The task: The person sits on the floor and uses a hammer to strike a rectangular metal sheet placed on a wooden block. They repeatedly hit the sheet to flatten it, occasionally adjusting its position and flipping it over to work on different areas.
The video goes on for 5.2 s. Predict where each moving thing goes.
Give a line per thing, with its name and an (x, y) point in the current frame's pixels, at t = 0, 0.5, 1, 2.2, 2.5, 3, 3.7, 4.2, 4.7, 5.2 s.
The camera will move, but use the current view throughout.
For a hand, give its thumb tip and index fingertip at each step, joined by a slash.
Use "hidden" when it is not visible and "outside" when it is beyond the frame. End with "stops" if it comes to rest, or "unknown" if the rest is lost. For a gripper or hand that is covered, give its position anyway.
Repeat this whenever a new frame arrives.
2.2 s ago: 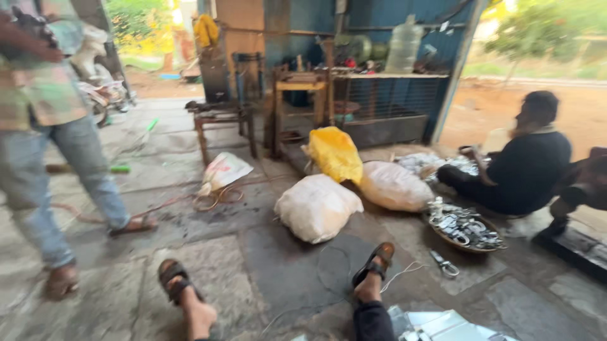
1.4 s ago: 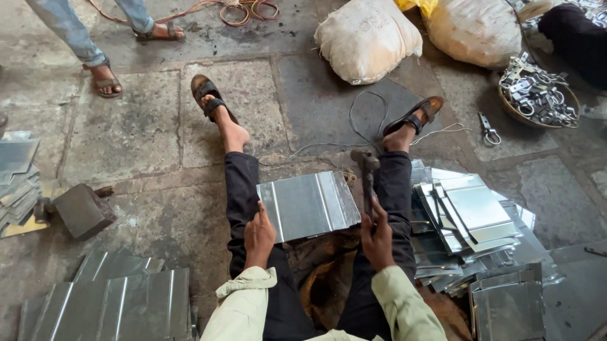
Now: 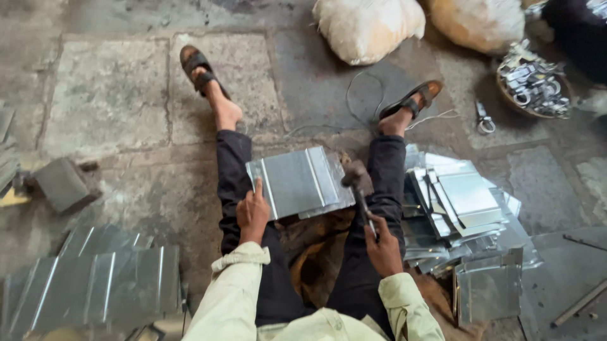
ball-peen hammer: (361, 202) (363, 205) (356, 207) (357, 208) (358, 207) (343, 213) (346, 207) (504, 284) (433, 185) (369, 191)
ribbed rectangular metal sheet: (293, 183) (298, 183) (290, 188) (297, 183) (297, 200) (295, 192) (288, 187) stops
left hand: (260, 195)/(258, 174) (266, 202)/(261, 178) (285, 190)/(258, 161) (272, 170)/(252, 163) (274, 190)/(257, 197) (275, 186)/(253, 185) (270, 189)/(244, 179) (269, 188)/(248, 178) (268, 188)/(250, 181) (267, 183)/(245, 173)
right hand: (367, 225)/(370, 212) (369, 228)/(372, 216) (357, 232)/(364, 217) (358, 233)/(365, 218) (358, 233)/(366, 216) (347, 233)/(347, 237) (352, 229)/(351, 241) (429, 247)/(416, 231) (414, 225)/(398, 231) (374, 222)/(368, 236)

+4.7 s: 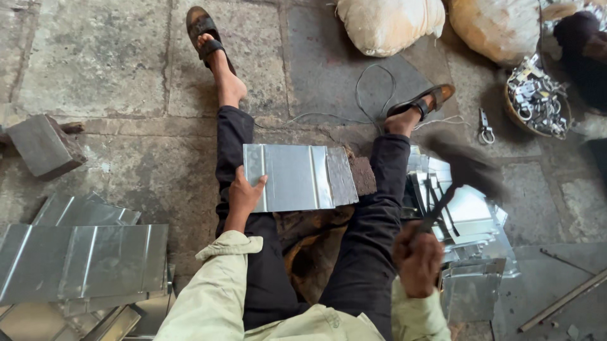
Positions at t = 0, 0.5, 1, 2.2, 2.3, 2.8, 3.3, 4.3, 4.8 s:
ball-peen hammer: (446, 199) (374, 194) (345, 208) (420, 230) (363, 205) (526, 249) (442, 173) (459, 239) (498, 168)
ribbed rectangular metal sheet: (287, 178) (286, 173) (284, 174) (293, 183) (293, 182) (293, 183) (291, 187) (293, 184) (295, 189)
left hand: (266, 177)/(247, 167) (265, 171)/(242, 158) (264, 172)/(238, 162) (272, 179)/(248, 168) (272, 179)/(248, 168) (272, 175)/(249, 175) (270, 177)/(249, 173) (270, 177)/(249, 177) (272, 181)/(250, 181)
right hand: (421, 236)/(402, 240) (375, 227)/(366, 240) (352, 234)/(347, 241) (396, 229)/(387, 227) (373, 222)/(368, 228) (472, 250)/(446, 225) (430, 214)/(413, 221) (430, 231)/(416, 209) (451, 205)/(426, 204)

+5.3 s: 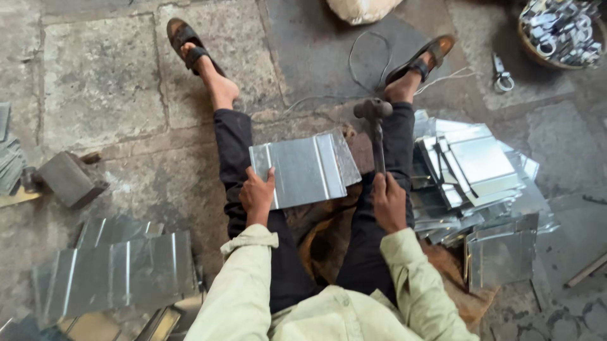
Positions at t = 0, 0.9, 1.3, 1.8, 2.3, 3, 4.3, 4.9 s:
ball-peen hammer: (377, 142) (388, 143) (355, 171) (441, 166) (483, 143) (492, 185) (439, 196) (390, 175)
ribbed rectangular metal sheet: (298, 171) (297, 172) (293, 168) (292, 168) (293, 168) (290, 168) stops
left hand: (273, 170)/(252, 171) (276, 170)/(243, 162) (273, 169)/(244, 161) (273, 168)/(244, 160) (272, 169)/(243, 161) (272, 167)/(242, 158) (271, 168)/(244, 158) (267, 169)/(240, 161)
right hand: (377, 181)/(374, 189) (390, 177)/(381, 190) (362, 189)/(361, 195) (405, 188)/(391, 185) (430, 192)/(412, 187) (425, 207)/(412, 198) (401, 218)/(392, 212) (383, 216)/(376, 226)

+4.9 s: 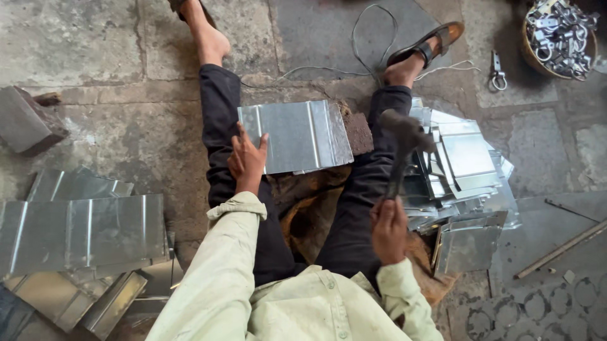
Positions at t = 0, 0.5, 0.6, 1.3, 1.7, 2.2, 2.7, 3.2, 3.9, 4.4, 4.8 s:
ball-peen hammer: (400, 161) (373, 153) (368, 148) (355, 149) (369, 142) (368, 156) (363, 152) (367, 161) (373, 165) (373, 164) (372, 159)
ribbed rectangular metal sheet: (286, 137) (295, 146) (292, 149) (300, 144) (295, 149) (294, 144) (287, 133) (289, 133) (319, 133) (306, 135) (307, 131)
left hand: (267, 136)/(237, 123) (274, 143)/(246, 124) (272, 145)/(246, 126) (277, 141)/(254, 123) (274, 146)/(252, 126) (271, 139)/(248, 124) (263, 133)/(236, 121) (252, 133)/(243, 133) (330, 170)/(336, 164) (286, 152)/(266, 141) (277, 152)/(268, 142)
right hand: (387, 202)/(377, 210) (374, 189)/(365, 202) (365, 180)/(358, 186) (357, 176)/(354, 188) (363, 172)/(375, 153) (364, 186)/(372, 166) (365, 183)/(369, 164) (369, 188)/(375, 170) (371, 188)/(377, 172) (371, 188)/(376, 171) (369, 180)/(374, 164)

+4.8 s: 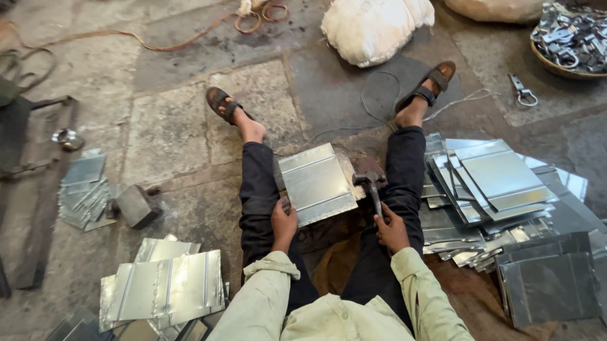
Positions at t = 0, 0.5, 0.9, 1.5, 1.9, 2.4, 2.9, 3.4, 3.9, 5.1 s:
ball-peen hammer: (375, 197) (372, 192) (375, 194) (344, 204) (357, 210) (371, 183) (356, 186) (349, 189) (345, 188) (354, 190)
ribbed rectangular metal sheet: (317, 184) (317, 178) (316, 178) (318, 171) (314, 160) stops
left hand: (293, 205)/(286, 198) (288, 183)/(273, 178) (301, 182)/(284, 183) (307, 174)/(290, 177) (304, 165)/(283, 168) stops
right hand: (375, 216)/(379, 201) (372, 211)/(378, 196) (372, 217)/(381, 195) (349, 224)/(352, 205) (354, 223)/(354, 220) (366, 191)/(366, 197) (354, 189)/(358, 199) (345, 198)/(349, 206) (345, 194)/(349, 203) (353, 194)/(357, 205)

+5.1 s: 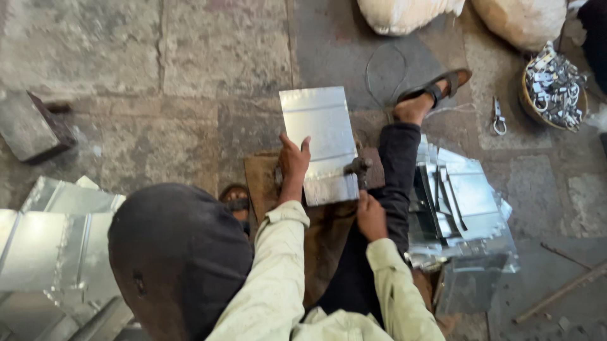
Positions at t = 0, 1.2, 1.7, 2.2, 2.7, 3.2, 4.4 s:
ball-peen hammer: (362, 187) (372, 191) (333, 194) (336, 184) (331, 193) (369, 206) (391, 209)
ribbed rectangular metal sheet: (319, 134) (325, 133) (324, 133) (321, 126) (327, 125) (300, 128) (342, 159)
left hand: (309, 138)/(285, 134) (309, 130)/(288, 126) (308, 132)/(285, 127) (306, 127)/(284, 122) (309, 128)/(290, 124) (284, 131)/(261, 129) (317, 152)/(295, 125)
right hand: (363, 193)/(360, 202) (365, 202)/(358, 210) (340, 202)/(338, 209) (341, 201)/(340, 211) (337, 209)/(336, 209) (368, 211)/(373, 197) (383, 213)/(398, 199)

